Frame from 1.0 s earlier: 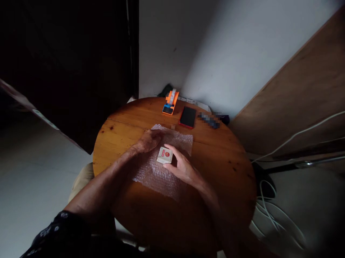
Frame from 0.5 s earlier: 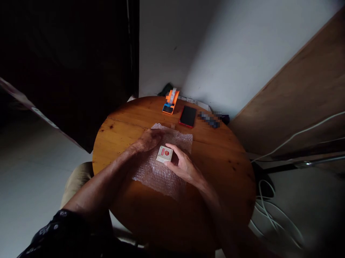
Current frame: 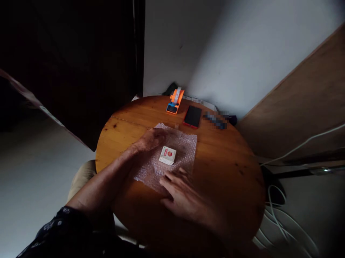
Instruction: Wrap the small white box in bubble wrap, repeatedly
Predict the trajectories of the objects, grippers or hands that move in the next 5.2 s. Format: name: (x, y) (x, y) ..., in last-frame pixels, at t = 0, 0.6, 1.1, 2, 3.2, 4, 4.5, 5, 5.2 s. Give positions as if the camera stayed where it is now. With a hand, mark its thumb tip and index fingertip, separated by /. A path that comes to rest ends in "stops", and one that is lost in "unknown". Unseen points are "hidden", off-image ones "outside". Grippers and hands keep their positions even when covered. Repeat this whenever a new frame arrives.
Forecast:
bubble wrap sheet: (165, 161) (172, 147) (174, 147) (175, 153) (172, 149) (181, 147) (186, 156) (184, 157) (183, 155)
left hand: (163, 138)/(169, 137) (168, 147)/(170, 142) (169, 153)/(167, 151) (178, 156)/(167, 152) (149, 149)/(145, 146) (170, 164)/(174, 164) (173, 160)/(174, 159) (173, 164)/(179, 157) (173, 163)/(179, 157)
right hand: (162, 197)/(161, 191) (184, 158)/(180, 161) (175, 161)/(178, 143) (183, 154)/(181, 149) (168, 164)/(165, 159) (171, 166)/(170, 147) (197, 161)/(202, 148) (192, 161)/(197, 148) (191, 158)/(195, 146)

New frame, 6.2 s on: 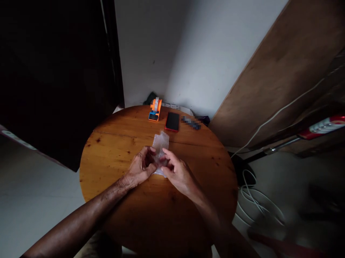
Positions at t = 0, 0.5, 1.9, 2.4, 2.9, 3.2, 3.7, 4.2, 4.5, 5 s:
left hand: (159, 164)/(156, 153) (157, 164)/(157, 153) (162, 164)/(161, 160) (159, 165)/(161, 161) (160, 165)/(163, 161) stops
right hand: (163, 168)/(159, 149) (169, 176)/(167, 153) (169, 162)/(162, 143) (168, 155)/(162, 141) (170, 151)/(166, 140) (165, 151)/(166, 144) (162, 151)/(161, 150) (164, 150)/(162, 150) (164, 148)/(163, 148) (161, 150)/(162, 148)

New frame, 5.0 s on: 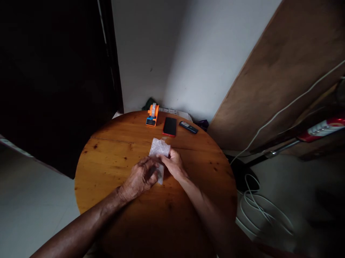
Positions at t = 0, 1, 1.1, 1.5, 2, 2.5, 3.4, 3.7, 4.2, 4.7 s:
bubble wrap sheet: (160, 158) (155, 176) (156, 173) (155, 171) (157, 172) (156, 177) (155, 176) (153, 175) (153, 173) (154, 172)
left hand: (155, 171)/(159, 167) (150, 181)/(155, 171) (152, 180)/(155, 168) (157, 170)/(154, 159) (158, 172)/(158, 164) (159, 181)/(161, 168) (157, 170)/(157, 167) (157, 167)/(157, 165) (153, 166)/(155, 163) (143, 156)/(142, 150)
right hand: (157, 155)/(158, 153) (159, 179)/(157, 172) (160, 176)/(159, 169) (160, 167)/(158, 170) (158, 174)/(157, 165) (160, 164)/(159, 164) (161, 167)/(155, 169) (161, 169)/(154, 169) (161, 177)/(156, 174) (172, 159)/(168, 157)

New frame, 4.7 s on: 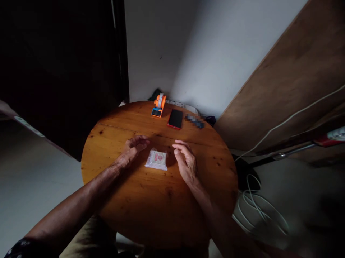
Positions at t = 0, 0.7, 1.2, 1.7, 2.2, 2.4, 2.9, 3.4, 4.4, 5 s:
left hand: (148, 144)/(147, 139) (148, 145)/(147, 138) (151, 148)/(150, 143) (152, 150)/(153, 147) (156, 154)/(155, 150) (157, 154)/(155, 150) (157, 154)/(155, 151) (158, 154)/(155, 153) (157, 154)/(158, 152) (153, 146)/(154, 145)
right hand: (177, 150)/(172, 147) (179, 143)/(173, 143) (178, 143)/(172, 144) (178, 143)/(172, 143) (171, 147)/(170, 143) (169, 145)/(168, 141) (163, 140)/(162, 134) (164, 145)/(159, 142) (167, 148)/(158, 146) (170, 145)/(167, 145)

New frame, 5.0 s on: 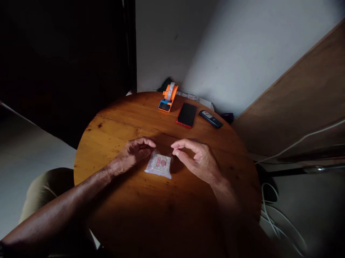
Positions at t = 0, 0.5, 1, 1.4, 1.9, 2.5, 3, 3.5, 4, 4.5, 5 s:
bubble wrap sheet: (160, 165) (159, 166) (159, 166) (160, 165) (163, 167) (167, 165) (163, 166) (162, 158) (166, 155) (166, 155) (164, 151)
left hand: (155, 150)/(156, 148) (153, 155)/(156, 148) (157, 159)/(158, 148) (160, 162)/(160, 151) (161, 171)/(161, 158) (160, 157)/(163, 157) (156, 164)/(166, 149) (156, 159)/(159, 140) (159, 155)/(156, 142) (150, 147)/(146, 150) (146, 145)/(145, 141)
right hand: (176, 149)/(172, 150) (169, 163)/(165, 160) (167, 158)/(164, 149) (169, 147)/(168, 143) (169, 144)/(166, 139) (185, 133)/(184, 129) (165, 154)/(172, 161) (165, 152)/(176, 159) (180, 147)/(184, 157) (186, 143)/(185, 150) (178, 144)/(177, 142)

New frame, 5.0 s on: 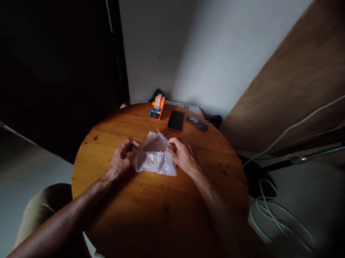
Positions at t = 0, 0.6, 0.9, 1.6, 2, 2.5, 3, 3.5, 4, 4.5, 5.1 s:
small white box with red label: (151, 161) (151, 161) (151, 161) (151, 161) (151, 163) (196, 149) (198, 150) (198, 150) (198, 150) (198, 150) (197, 146)
bubble wrap sheet: (156, 155) (155, 155) (154, 152) (152, 167) (152, 169) (151, 165) (151, 165) (150, 165) (150, 165) (151, 164) (152, 163)
left hand: (139, 151)/(138, 148) (142, 144)/(143, 143) (137, 143)/(133, 136) (135, 150)/(135, 149) (141, 169)/(145, 154) (145, 179)/(148, 150) (142, 178)/(146, 147) (136, 178)/(141, 146) (137, 177)/(143, 145) (139, 174)/(141, 145) (144, 177)/(150, 153)
right hand: (169, 148)/(168, 146) (174, 142)/(173, 147) (177, 140)/(177, 143) (155, 204)/(147, 207) (154, 169)/(150, 151) (196, 149)/(192, 139) (165, 183)/(157, 153) (170, 181)/(161, 152) (158, 180)/(155, 151) (167, 170)/(161, 148) (196, 149)/(194, 141)

